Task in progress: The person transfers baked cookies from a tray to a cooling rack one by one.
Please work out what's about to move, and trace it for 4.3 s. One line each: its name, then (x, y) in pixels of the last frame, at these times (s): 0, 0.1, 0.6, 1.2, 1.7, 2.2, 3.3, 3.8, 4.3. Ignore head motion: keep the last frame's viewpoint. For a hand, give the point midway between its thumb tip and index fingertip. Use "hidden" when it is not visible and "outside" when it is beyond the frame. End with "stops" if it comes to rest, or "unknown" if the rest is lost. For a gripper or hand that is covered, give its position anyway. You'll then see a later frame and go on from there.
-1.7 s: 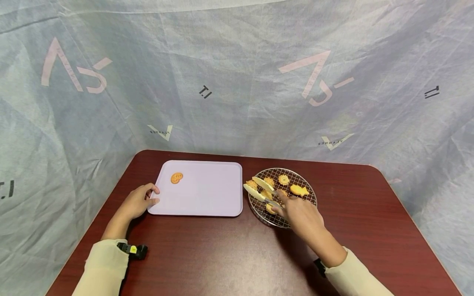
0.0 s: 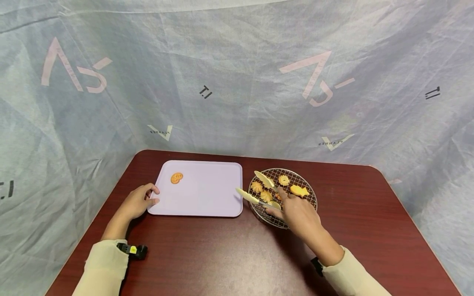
metal tongs with pale yellow tips: (265, 195) (264, 196) (250, 196) (233, 195) (222, 196) (214, 195) (194, 187) stops
right hand: (273, 199) (270, 198) (256, 198) (239, 197) (227, 198) (218, 196) (199, 187) stops

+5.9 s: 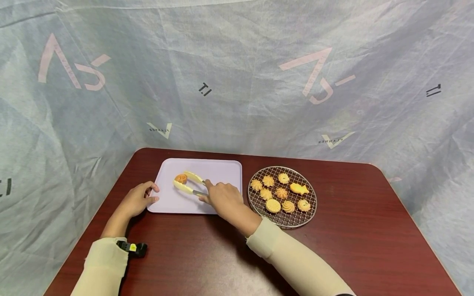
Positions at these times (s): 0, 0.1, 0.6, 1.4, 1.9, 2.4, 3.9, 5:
metal tongs with pale yellow tips: (199, 187) (199, 187) (207, 189) (223, 194) (232, 198) (240, 200) (275, 211) (281, 217)
pretzel-shaped cookie: (181, 179) (181, 179) (188, 179) (203, 182) (211, 185) (218, 187) (254, 193) (259, 201)
right hand: (203, 191) (204, 191) (211, 192) (228, 197) (237, 202) (245, 205) (283, 214) (289, 222)

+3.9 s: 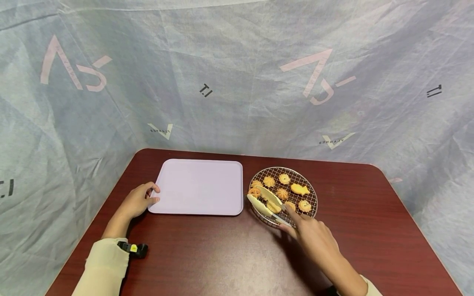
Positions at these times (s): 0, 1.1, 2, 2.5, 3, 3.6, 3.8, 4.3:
metal tongs with pale yellow tips: (276, 211) (281, 218) (284, 217) (292, 215) (307, 212) (331, 207) (339, 205) (349, 206)
pretzel-shaped cookie: (255, 193) (260, 202) stops
right hand: (283, 214) (290, 223) (292, 223) (300, 221) (315, 219) (338, 214) (345, 215) (353, 217)

